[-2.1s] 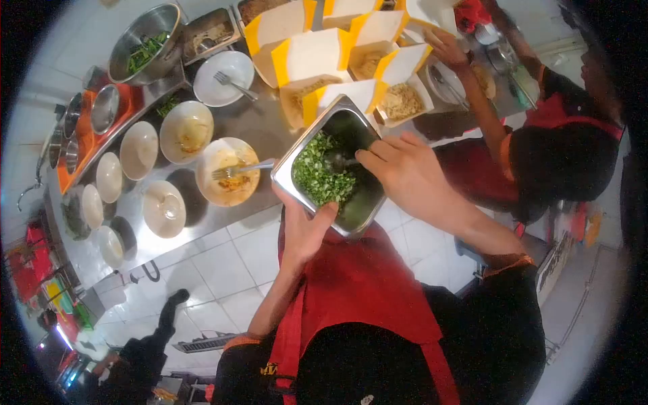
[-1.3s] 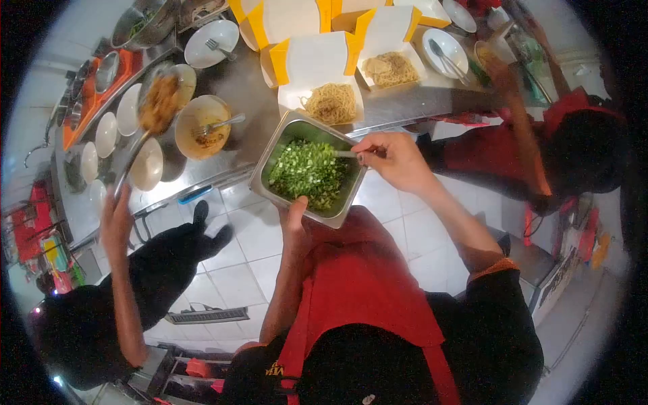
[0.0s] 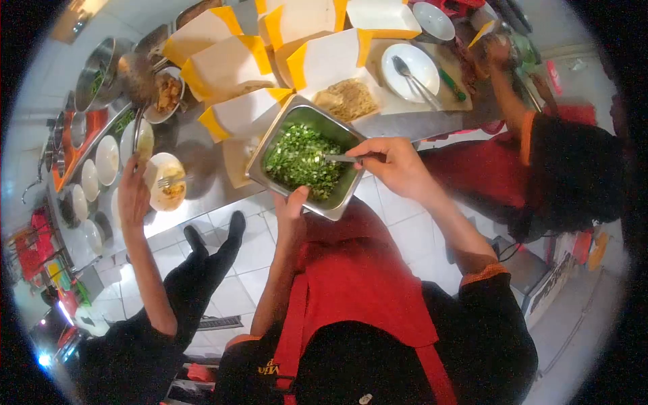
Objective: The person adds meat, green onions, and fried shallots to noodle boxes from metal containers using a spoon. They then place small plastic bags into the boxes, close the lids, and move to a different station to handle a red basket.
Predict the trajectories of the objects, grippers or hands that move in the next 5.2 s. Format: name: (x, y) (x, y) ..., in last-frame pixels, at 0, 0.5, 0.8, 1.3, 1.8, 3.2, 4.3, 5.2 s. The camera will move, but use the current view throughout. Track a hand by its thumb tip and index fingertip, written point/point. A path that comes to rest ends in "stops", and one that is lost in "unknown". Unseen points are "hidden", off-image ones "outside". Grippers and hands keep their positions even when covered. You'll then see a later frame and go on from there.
metal container of chopped green onions: (307, 158) (307, 163) (305, 152) (259, 133) (242, 179) (216, 141) hidden (277, 55)
small metal spoon: (335, 158) (367, 85) (328, 118) (264, 142) (220, 65) (223, 155) (331, 21) (293, 17)
left hand: (294, 185)/(280, 160) (300, 191)/(295, 171) (301, 185)/(289, 164) (255, 169)/(247, 145) (222, 222)/(230, 191) (203, 181)/(212, 153) unknown
right hand: (364, 160)/(353, 154) (398, 98)/(384, 85) (377, 120)/(356, 106) (300, 127)/(286, 125) (262, 51)/(241, 55) (258, 143)/(253, 137) (366, 16)/(354, 12) (330, 3)/(317, 1)

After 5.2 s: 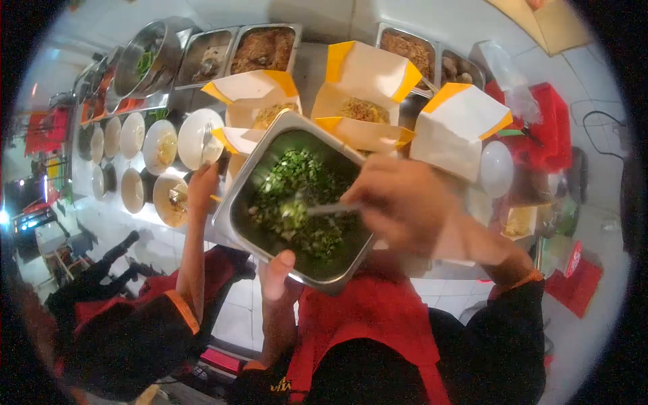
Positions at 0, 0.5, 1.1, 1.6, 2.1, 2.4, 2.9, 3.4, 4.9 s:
metal container of chopped green onions: (301, 199) (290, 227) (294, 222) (286, 209) (254, 216) (244, 240) (237, 242) (247, 163) (335, 45)
small metal spoon: (319, 211) (397, 82) (349, 133) (290, 251) (266, 190) (276, 85) (259, 84) (284, 147) hidden
yellow and white noodle box: (364, 89) (364, 89) (364, 89) (364, 89) (364, 89) (364, 89) (364, 89) (364, 89) (367, 112)
left hand: (285, 254)/(286, 223) (245, 277)/(267, 258) (269, 275)/(268, 233) (268, 268)/(262, 227) (226, 274)/(233, 241) (215, 292)/(221, 263) (201, 289)/(210, 259) (199, 210)/(219, 193) (369, 120)/(355, 99)
right hand: (369, 208)/(356, 199) (441, 99)/(431, 87) (427, 147)/(419, 117) (329, 251)/(322, 243) (321, 179)/(312, 175) (318, 83)/(309, 79) (305, 87)/(294, 86) (329, 145)/(316, 104) (359, 56)/(359, 57)

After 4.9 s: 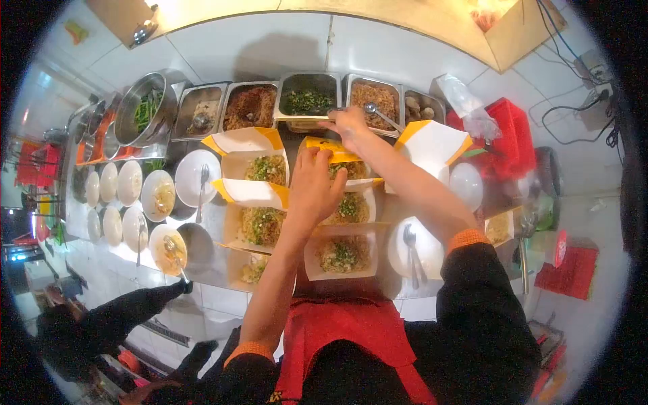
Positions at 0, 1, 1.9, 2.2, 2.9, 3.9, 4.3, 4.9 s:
metal container of fried shallots: (374, 104) (371, 99) (307, 336) (271, 347) (245, 349) (243, 324) (240, 331) (268, 323)
small metal spoon: (382, 115) (370, 107) (311, 355) (273, 366) (252, 369) (247, 351) (275, 282) (265, 329)
yellow and white noodle box: (339, 160) (343, 161) (353, 118) stops
left hand: (341, 168)/(328, 151) (340, 166)/(326, 151) (295, 363)/(299, 324) (267, 371)/(266, 341) (261, 369)/(268, 349) (247, 349)/(239, 331) (239, 351)/(239, 333) (263, 344)/(253, 318)
right hand: (330, 111)/(330, 111) (373, 127)/(368, 121) (346, 372)/(330, 364) (303, 370)/(302, 366) (275, 369)/(276, 365) (265, 347)/(261, 340) (298, 282)/(291, 277) (303, 332)/(284, 325)

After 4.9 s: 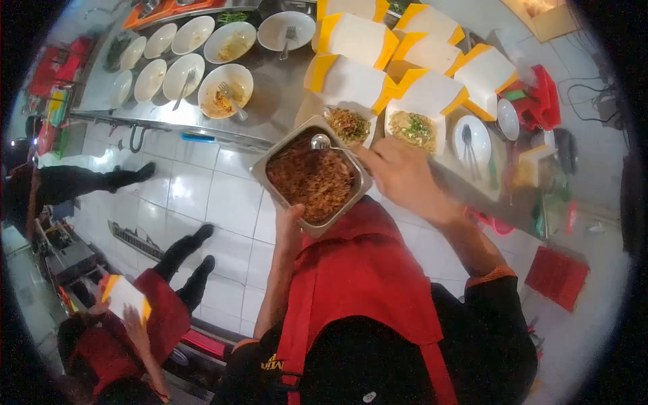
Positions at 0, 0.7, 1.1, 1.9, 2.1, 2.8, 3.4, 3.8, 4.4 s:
metal container of fried shallots: (312, 177) (382, 157) (383, 159) (408, 136) (395, 132) (353, 147) (367, 132) (381, 125) (373, 130)
small metal spoon: (333, 146) (427, 141) (449, 119) (424, 129) (416, 118) (383, 41) (371, 116) (393, 115) (454, 73)
left hand: (299, 203)/(289, 178) (374, 181)/(371, 165) (377, 180)/(370, 167) (404, 152)/(390, 138) (390, 148)/(376, 136) (338, 164)/(334, 154) (355, 144)/(352, 132) (362, 136)/(361, 124) (353, 140)/(350, 134)
right hand: (376, 165)/(359, 144) (453, 153)/(441, 145) (467, 140)/(462, 123) (452, 134)/(438, 128) (446, 124)/(431, 118) (417, 71)/(402, 50) (401, 132)/(389, 118) (426, 122)/(411, 115) (482, 88)/(471, 79)

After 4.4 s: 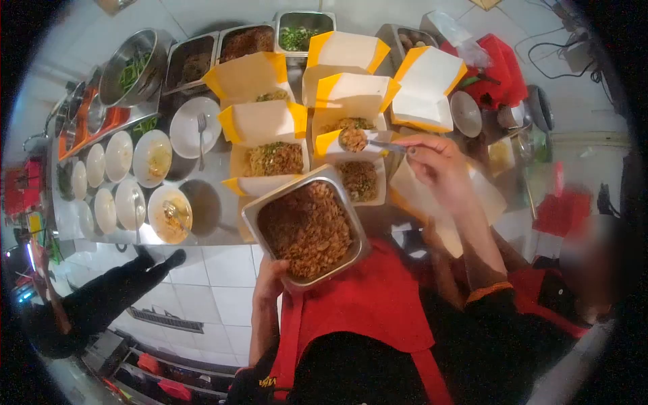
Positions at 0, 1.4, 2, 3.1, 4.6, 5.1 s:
metal container of fried shallots: (306, 228) (312, 204) (281, 210) (286, 214) (286, 211) (266, 229)
small metal spoon: (374, 143) (312, 198) (295, 168) (283, 164) (373, 52) (371, 58)
left hand: (285, 259)/(287, 232) (297, 237)/(297, 208) (255, 244)/(271, 218) (259, 244)/(263, 219) (253, 243)/(260, 219) (235, 265)/(240, 240)
right hand: (413, 151)/(397, 142) (346, 198)/(331, 190) (342, 159)/(319, 152) (344, 158)/(316, 150) (410, 61)/(399, 49) (420, 81)/(406, 62)

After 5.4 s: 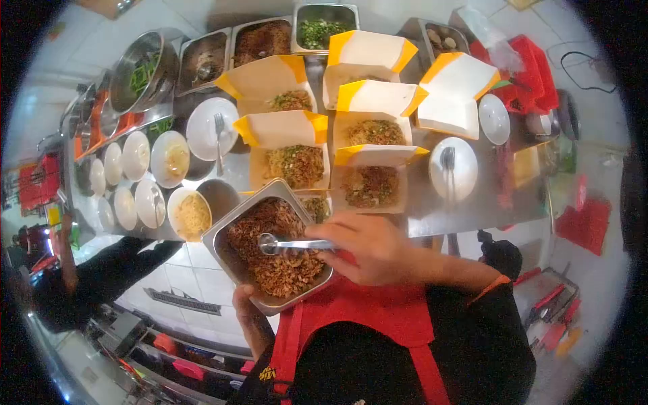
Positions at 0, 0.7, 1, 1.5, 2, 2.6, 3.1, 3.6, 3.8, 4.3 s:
metal container of fried shallots: (271, 246) (383, 137) (477, 30) (412, 22) (400, 36) (392, 38) (392, 36) stops
small metal spoon: (290, 244) (397, 165) (493, 44) (422, 34) (402, 44) (395, 43) (395, 41) (385, 36) stops
yellow and white noodle box: (367, 63) (372, 59) (375, 57) (371, 94) (369, 98) (367, 97) (369, 97) (368, 92) (375, 105) (369, 64)
left hand: (248, 285)/(258, 248) (265, 150)/(304, 125) (380, 45)/(352, 8) (389, 86)/(368, 71) (385, 102)/(368, 85) (389, 109)/(368, 86) (389, 114)/(369, 89) (385, 113)/(365, 86) (376, 112)/(359, 81) (263, 247)/(263, 245)
right hand: (328, 254)/(311, 235) (459, 164)/(456, 159) (510, 81)/(507, 68) (432, 37)/(432, 27) (412, 40)/(410, 36) (405, 42)/(402, 40) (394, 31)/(388, 30) (395, 32)/(387, 36) (436, 45)/(429, 42) (408, 243)/(406, 237)

